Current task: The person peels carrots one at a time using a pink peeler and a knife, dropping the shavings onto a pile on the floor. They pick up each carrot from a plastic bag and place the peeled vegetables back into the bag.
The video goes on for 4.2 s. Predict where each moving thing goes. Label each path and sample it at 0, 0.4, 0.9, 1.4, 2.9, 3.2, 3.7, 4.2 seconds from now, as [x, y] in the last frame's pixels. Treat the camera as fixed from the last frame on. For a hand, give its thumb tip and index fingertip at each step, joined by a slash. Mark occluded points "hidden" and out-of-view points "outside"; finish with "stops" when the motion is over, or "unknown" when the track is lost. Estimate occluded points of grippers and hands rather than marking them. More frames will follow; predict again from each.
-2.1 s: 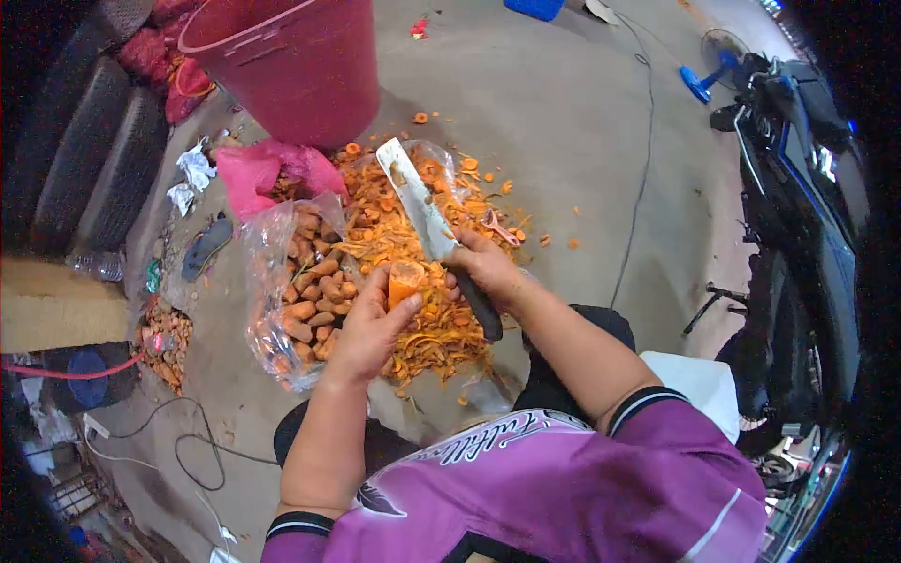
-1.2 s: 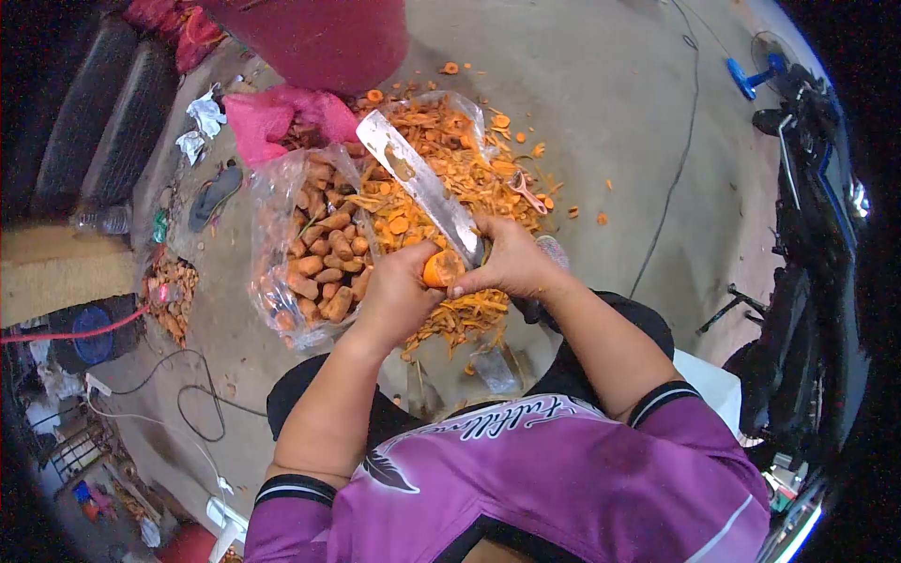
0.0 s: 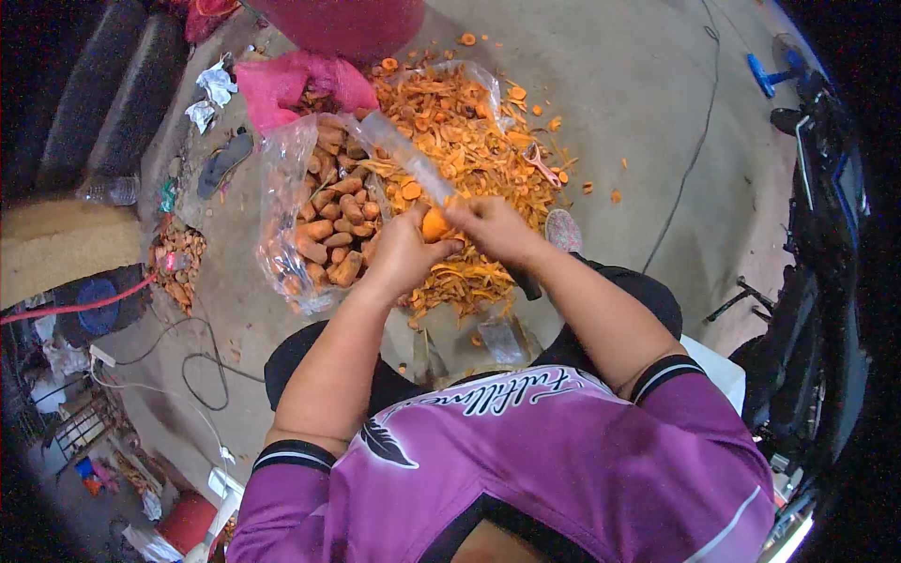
large knife with black handle: [443, 197] [468, 165] [437, 192] [429, 210] [473, 191] [443, 188] [431, 190] [431, 190]
carrot: [435, 224] [405, 216] [420, 213] [427, 229] hidden hidden hidden hidden
left hand: [449, 240]/[434, 219] [401, 185]/[416, 188] [361, 166]/[424, 164] [379, 169]/[420, 173] unknown
right hand: [445, 213]/[456, 227] [454, 210]/[475, 179] [453, 223]/[460, 210] [449, 239]/[460, 228] [475, 202]/[487, 199] [453, 194]/[462, 190] [524, 184]/[529, 176] [533, 173]/[542, 164]

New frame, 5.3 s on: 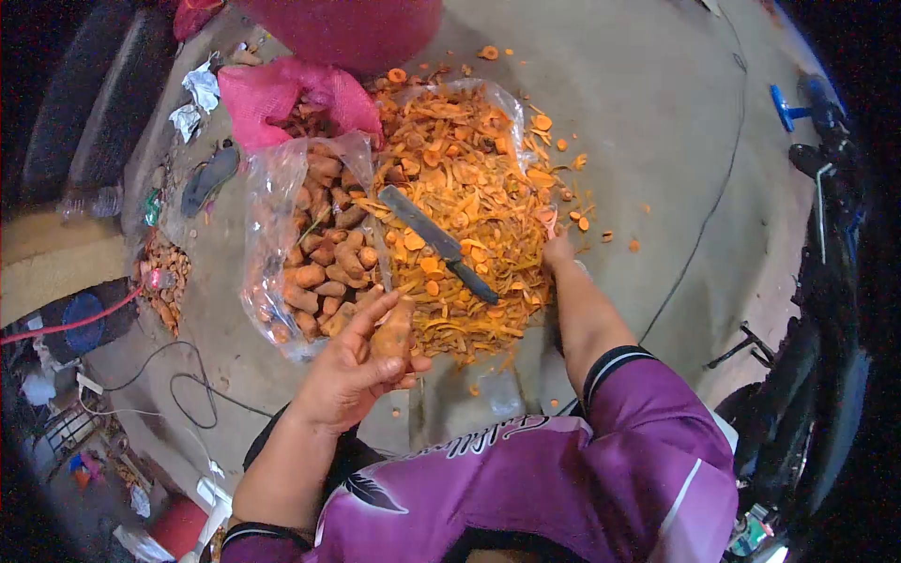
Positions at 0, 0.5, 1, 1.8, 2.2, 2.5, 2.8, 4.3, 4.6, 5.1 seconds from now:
pink peeler: [549, 224] [540, 212] [492, 382] [537, 215] [476, 284] [534, 235] [543, 217] [518, 249] [502, 265] [497, 274]
carrot: [393, 331] [389, 356] [430, 417] [416, 316] [424, 327] [449, 324] [436, 321] [434, 320] [436, 317] [436, 338]
left hand: [401, 361]/[399, 307] [401, 360]/[402, 330] [447, 387]/[444, 369] [397, 285]/[428, 287] [401, 289]/[436, 285] [420, 298]/[459, 299] [412, 297]/[455, 301] [419, 296]/[446, 295] [416, 290]/[448, 283] [412, 283]/[466, 287]
right hand: [544, 243]/[554, 237] [540, 235]/[543, 221] [515, 413]/[517, 379] [506, 253]/[513, 240] [477, 308]/[472, 285] [532, 254]/[526, 241] [542, 234]/[542, 221] [509, 271]/[507, 260] [503, 276]/[494, 269] [497, 281]/[493, 269]

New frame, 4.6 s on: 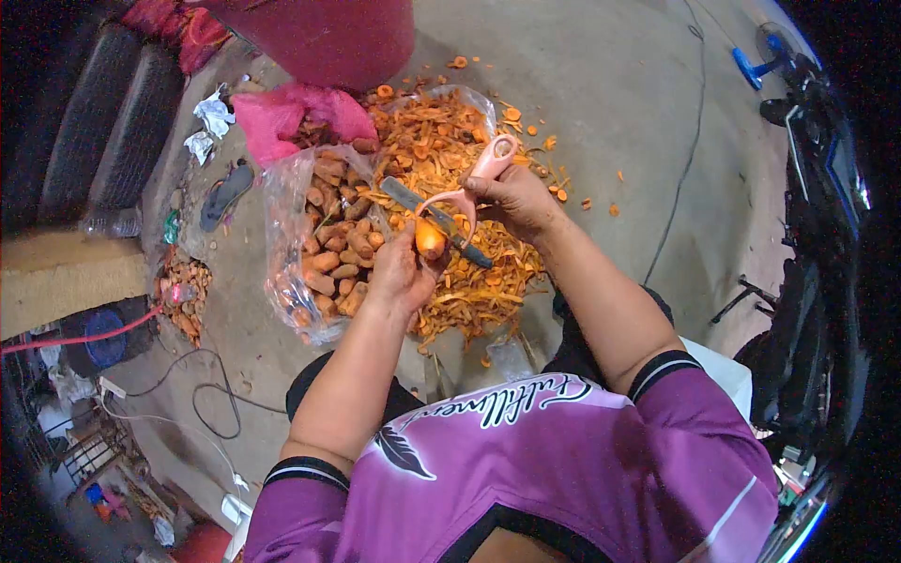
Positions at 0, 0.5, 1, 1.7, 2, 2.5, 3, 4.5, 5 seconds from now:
pink peeler: [472, 189] [476, 197] [464, 199] [461, 199] [467, 198] [468, 208] [506, 164] [491, 194] [510, 173]
carrot: [429, 238] [430, 247] [423, 246] [423, 246] [426, 247] [428, 259] [432, 249] stops
left hand: [412, 217]/[436, 211] [408, 204]/[448, 206] [392, 210]/[428, 210] [395, 211]/[431, 206] [405, 209]/[440, 205] [408, 217]/[435, 214] [416, 218]/[441, 223] [416, 215]/[445, 216] [408, 211]/[442, 218]
right hand: [468, 184]/[464, 186] [465, 190]/[464, 189] [461, 192]/[455, 190] [465, 187]/[462, 187] [466, 187]/[461, 188] [465, 203]/[461, 197] [490, 166]/[486, 164] [472, 188]/[469, 185] [484, 165]/[478, 167]

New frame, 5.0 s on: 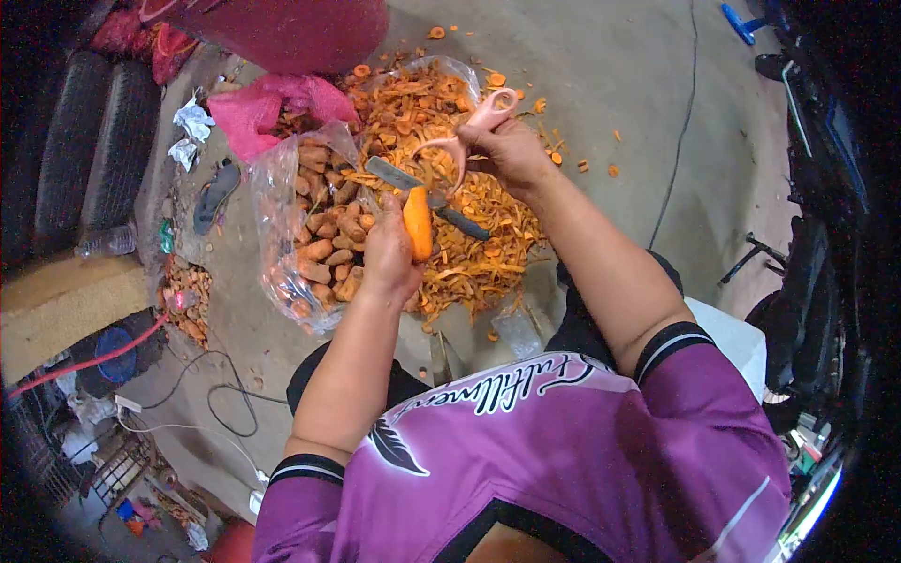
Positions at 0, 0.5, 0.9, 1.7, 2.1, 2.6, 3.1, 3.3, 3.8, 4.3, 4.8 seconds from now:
large knife with black handle: [432, 198] [432, 198] [432, 198] [432, 198] [432, 198] [432, 198] [432, 198] [432, 198] [415, 193] [418, 162] [436, 159]
pink peeler: [469, 138] [460, 152] [461, 168] [474, 129] [462, 147] [477, 129] [488, 159] [453, 172] [492, 171] stops
carrot: [418, 224] [419, 197] [426, 188] [420, 224] [421, 230] [423, 231] [389, 233] [363, 250] [342, 254] [377, 228] [411, 207]
left hand: [383, 192]/[421, 195] [390, 190]/[427, 184] [394, 192]/[421, 173] [392, 190]/[429, 194] [397, 196]/[428, 199] [396, 199]/[429, 202] [366, 202]/[401, 207] [340, 221]/[370, 223] [361, 265]/[344, 233] [385, 246]/[381, 208] [423, 229]/[417, 188]
right hand: [459, 133]/[454, 136] [451, 151]/[446, 148] [461, 171]/[449, 164] [469, 131]/[463, 128] [457, 147]/[454, 145] [467, 132]/[465, 129] [481, 146]/[485, 148] [451, 172]/[452, 178] [441, 214]/[449, 201] [443, 186]/[439, 175] [442, 221]/[459, 187]

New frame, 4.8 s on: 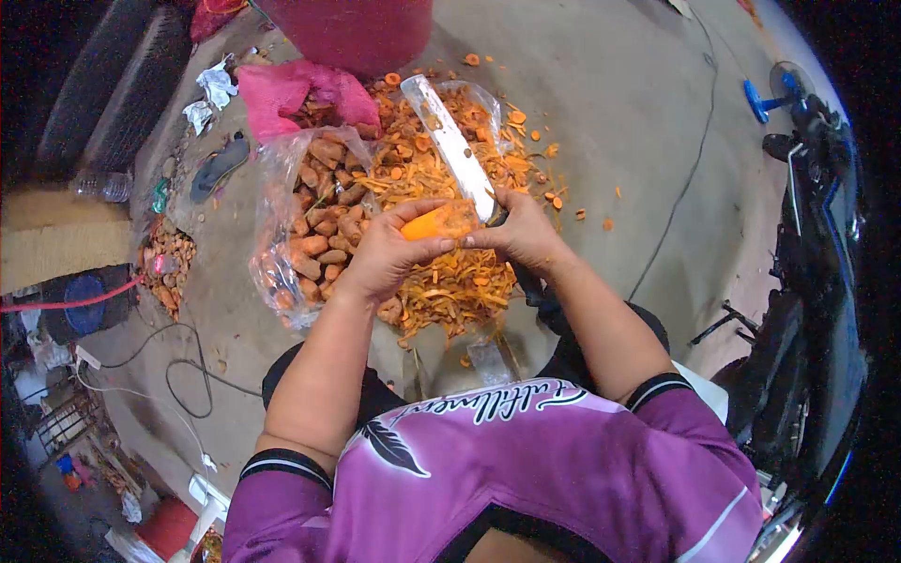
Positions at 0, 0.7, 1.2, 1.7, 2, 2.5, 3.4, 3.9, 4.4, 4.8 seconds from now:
large knife with black handle: [472, 183] [465, 194] [464, 210] [445, 215] [444, 218] [458, 229] [455, 202] [455, 193] [426, 222] [411, 242]
carrot: [439, 222] [437, 222] [441, 227] [448, 229] [444, 225] [432, 227] [432, 243] [423, 237] [404, 236] [406, 248]
left hand: [448, 245]/[447, 206] [450, 242]/[446, 209] [451, 244]/[448, 220] [459, 241]/[451, 235] [462, 237]/[453, 228] [450, 229]/[448, 219] [419, 233]/[446, 205] [413, 216]/[436, 203] [364, 195]/[406, 193] [347, 208]/[391, 204]
right hand: [463, 242]/[479, 213] [457, 239]/[470, 218] [459, 245]/[473, 229] [459, 249]/[468, 243] [455, 241]/[470, 252] [466, 208]/[471, 250] [459, 216]/[463, 231] [457, 220]/[459, 225] [441, 253]/[454, 245] [430, 270]/[443, 260]

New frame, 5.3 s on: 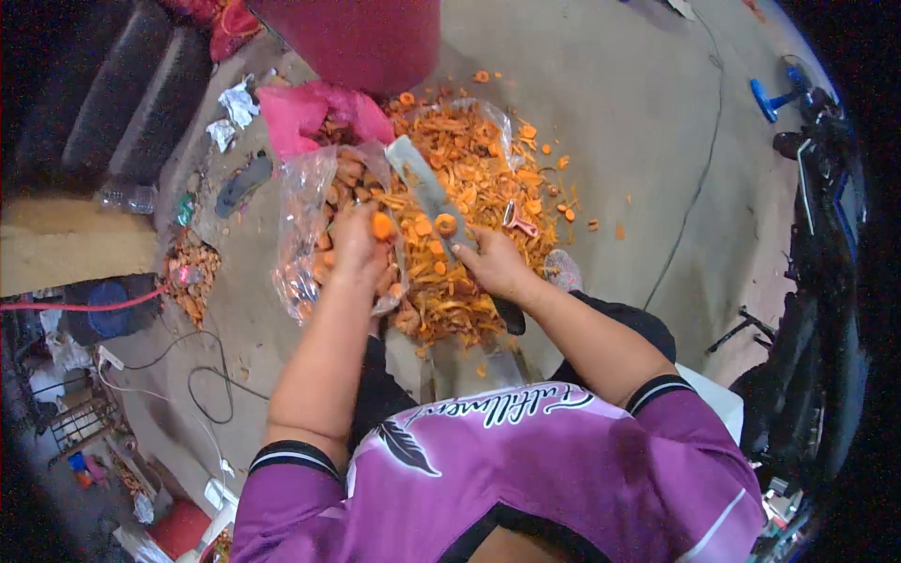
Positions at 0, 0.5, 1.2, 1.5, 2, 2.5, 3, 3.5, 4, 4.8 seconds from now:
large knife with black handle: [449, 231] [455, 218] [467, 207] [474, 230] [430, 223] stops
pink peeler: [518, 220] [518, 220] [518, 220] [518, 220] [502, 231] [464, 192] [449, 216] [465, 230] [478, 192] [464, 215]
carrot: hidden hidden hidden hidden [377, 208] [388, 216] [401, 254] [411, 230] [422, 243] [426, 251]
left hand: [367, 193]/[374, 192] outside [369, 249]/[374, 241] [362, 234]/[363, 232] [370, 189]/[378, 192] [369, 190]/[393, 197] [389, 226]/[410, 236] [430, 220]/[432, 227] [404, 216]/[430, 221] [410, 220]/[437, 227]
right hand: [454, 250]/[460, 246] [458, 234]/[465, 243] [468, 216]/[487, 227] [469, 231]/[481, 235] [509, 235]/[514, 225] [473, 217]/[469, 198] [489, 242]/[479, 224] [477, 229]/[478, 208] [478, 187]/[480, 181] [468, 204]/[466, 197]

